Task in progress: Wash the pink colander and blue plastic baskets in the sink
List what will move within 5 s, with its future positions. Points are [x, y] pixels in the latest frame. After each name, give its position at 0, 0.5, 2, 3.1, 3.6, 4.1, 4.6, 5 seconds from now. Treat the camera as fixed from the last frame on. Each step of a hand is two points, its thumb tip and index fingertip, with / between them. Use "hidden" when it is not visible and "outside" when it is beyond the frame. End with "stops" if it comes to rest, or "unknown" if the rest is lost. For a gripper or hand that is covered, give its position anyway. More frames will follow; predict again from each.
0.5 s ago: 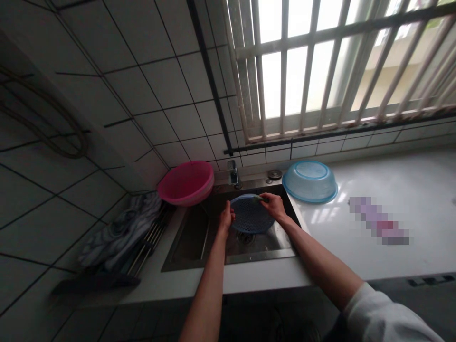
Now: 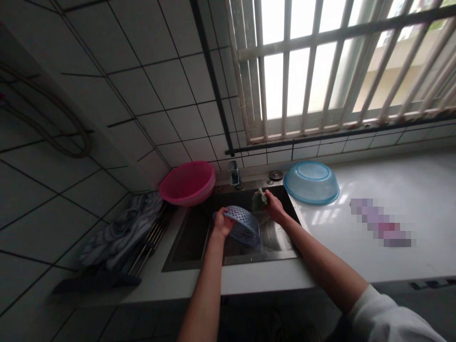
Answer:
blue perforated colander: [242, 226] [246, 224] [250, 222] [249, 221] [250, 218] stops
green dishcloth: [259, 199] hidden [246, 204] [248, 204] [252, 197] [259, 198] [250, 202] [247, 205]
left hand: [229, 210]/[230, 210] [242, 221]/[245, 212] [235, 198]/[239, 209] [233, 204]/[236, 206] [231, 198]/[239, 209] [229, 199]/[238, 211] [232, 203]/[236, 209] [235, 199]/[237, 211]

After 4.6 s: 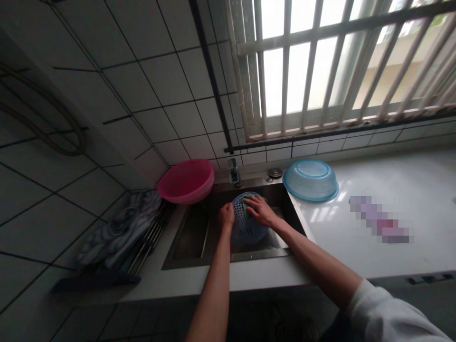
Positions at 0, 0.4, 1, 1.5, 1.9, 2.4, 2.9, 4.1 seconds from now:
right hand: [247, 210]/[242, 201] [243, 215]/[236, 211] [248, 208]/[243, 201] [246, 214]/[239, 208] [246, 211]/[242, 202] [255, 202]/[249, 194] [255, 200]/[253, 191] [247, 209]/[242, 201]

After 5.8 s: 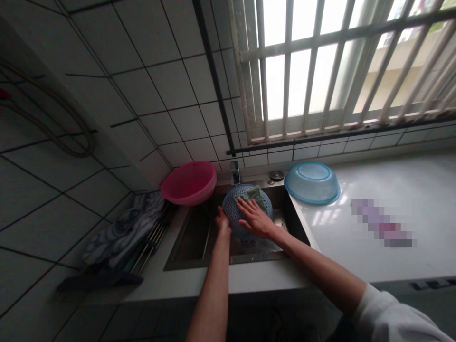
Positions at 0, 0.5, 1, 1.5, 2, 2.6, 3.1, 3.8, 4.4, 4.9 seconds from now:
blue perforated colander: [247, 210] [245, 210] [245, 211] [245, 210] [251, 216] [251, 210] [253, 218] [250, 216] [254, 216] [248, 225]
green dishcloth: [254, 198] [242, 203] [241, 202] [248, 201] [248, 203] [256, 201] [262, 199] [259, 195] [258, 196] [249, 203]
left hand: [218, 204]/[227, 211] [216, 209]/[225, 212] [216, 209]/[224, 213] [217, 208]/[225, 212] [230, 200]/[234, 211] [226, 205]/[232, 211] [239, 202]/[240, 205] [234, 200]/[235, 214] [242, 201]/[243, 213] [231, 204]/[233, 210]
right hand: [240, 221]/[236, 203] [236, 231]/[228, 215] [238, 225]/[231, 210] [254, 207]/[244, 204] [240, 216]/[230, 209] [271, 195]/[268, 194] [261, 200]/[261, 194] [257, 202]/[252, 196] [260, 199]/[256, 193] [240, 222]/[233, 213]

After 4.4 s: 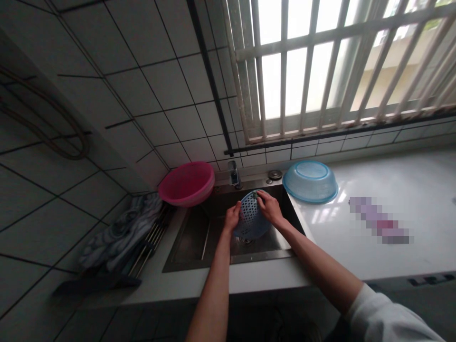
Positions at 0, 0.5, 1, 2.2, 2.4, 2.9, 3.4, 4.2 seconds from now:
blue perforated colander: [253, 216] [247, 225] [248, 214] [250, 219] [251, 221] [248, 218] [247, 217] [175, 173]
green dishcloth: [256, 196] [248, 203] [264, 196] [261, 197] [248, 206] [256, 195] [260, 198] [265, 218]
left hand: [241, 201]/[241, 213] [230, 204]/[232, 210] [229, 201]/[234, 211] [236, 202]/[238, 207] [231, 204]/[234, 210] [228, 200]/[231, 211] [222, 207]/[228, 212] [157, 191]/[155, 195]
right hand: [259, 198]/[254, 192] [238, 222]/[231, 213] [249, 206]/[245, 197] [246, 213]/[242, 205] [238, 234]/[230, 227] [257, 200]/[256, 194] [251, 209]/[243, 203] [261, 207]/[256, 207]

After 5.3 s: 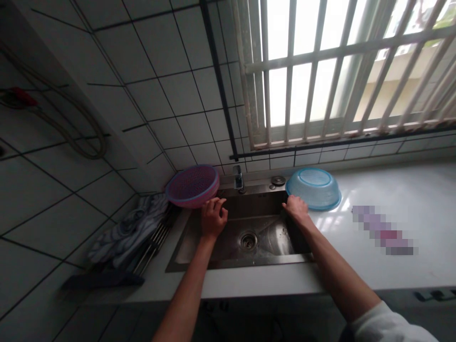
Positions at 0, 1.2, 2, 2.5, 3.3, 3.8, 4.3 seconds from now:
green dishcloth: [286, 213] [266, 227] hidden hidden hidden hidden hidden
translucent blue plastic basin: [313, 189] [253, 237] [249, 217] [247, 215] stops
left hand: [223, 209]/[226, 201] [231, 220]/[231, 208] [233, 183]/[232, 171] [236, 172]/[240, 168] [223, 202]/[229, 209] [227, 204]/[232, 210] [229, 203]/[232, 206]
right hand: [285, 204]/[291, 201] [263, 222]/[261, 217] [266, 207]/[265, 205] [264, 206]/[264, 205] [263, 203]/[266, 204] [265, 207]/[267, 206] [268, 209]/[268, 207]

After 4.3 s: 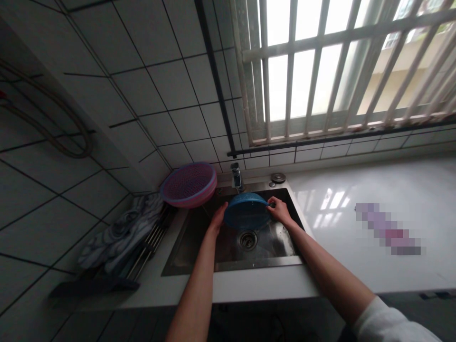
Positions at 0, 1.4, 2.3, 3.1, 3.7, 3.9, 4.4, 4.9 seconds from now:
translucent blue plastic basin: [247, 212] [247, 222] [248, 216] [251, 214] [247, 219] [248, 222] [251, 221] [248, 215]
left hand: [227, 202]/[231, 205] [230, 208]/[235, 203] [225, 211]/[227, 208] [238, 206]/[241, 204] [225, 211]/[225, 208] [229, 206]/[229, 203] [233, 209]/[229, 201] [227, 212]/[227, 207]
right hand: [267, 207]/[268, 205] [265, 214]/[265, 209] [270, 213]/[269, 209] [267, 214]/[266, 211] [270, 218]/[271, 214] [266, 214]/[267, 208] [266, 207]/[266, 205] [270, 210]/[269, 206]

